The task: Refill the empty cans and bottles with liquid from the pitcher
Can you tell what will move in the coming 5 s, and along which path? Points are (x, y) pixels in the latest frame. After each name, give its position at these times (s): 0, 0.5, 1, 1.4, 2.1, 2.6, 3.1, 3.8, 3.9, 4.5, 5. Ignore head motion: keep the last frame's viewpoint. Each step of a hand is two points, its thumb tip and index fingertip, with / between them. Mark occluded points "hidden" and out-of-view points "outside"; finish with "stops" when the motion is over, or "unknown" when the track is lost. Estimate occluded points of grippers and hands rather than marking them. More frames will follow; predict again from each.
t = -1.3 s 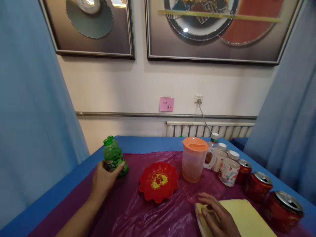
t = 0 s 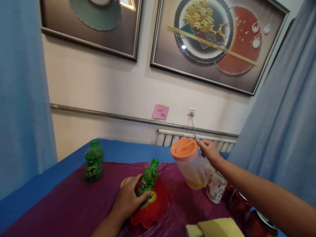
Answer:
clear pitcher with orange lid: (189, 164) (183, 157) (182, 156) stops
left hand: (148, 192)/(144, 176) (148, 196)/(147, 178) (149, 198)/(148, 179) (149, 198)/(149, 179) stops
right hand: (195, 139)/(203, 149) (183, 134)/(194, 140) (180, 135)/(192, 139) (179, 136)/(191, 138) (177, 136)/(189, 139) stops

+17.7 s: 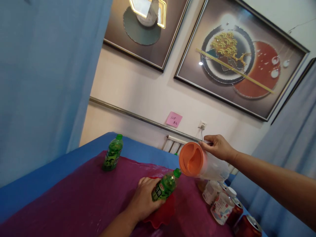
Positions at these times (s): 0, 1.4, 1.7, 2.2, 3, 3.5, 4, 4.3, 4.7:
green plastic bottle: (165, 186) (162, 183) (163, 182) (174, 194) (241, 214) stops
clear pitcher with orange lid: (203, 163) hidden (192, 176) stops
left hand: (161, 203)/(164, 184) (163, 193)/(161, 175) (164, 192)/(161, 176) (171, 204)/(170, 183) (167, 192)/(166, 179) (168, 190)/(167, 180) stops

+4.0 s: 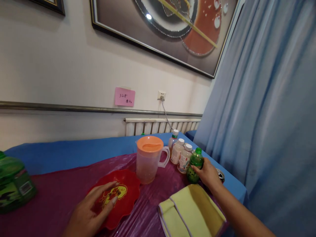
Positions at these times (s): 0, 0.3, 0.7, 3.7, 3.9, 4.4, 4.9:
green plastic bottle: (14, 182) (14, 182) (14, 182) outside (20, 173) (108, 175) (115, 182)
left hand: (115, 198)/(115, 183) (115, 198)/(115, 184) (115, 197)/(116, 184) (28, 177)/outside (43, 168)/(21, 177) (112, 178)/(103, 168) (113, 190)/(104, 176)

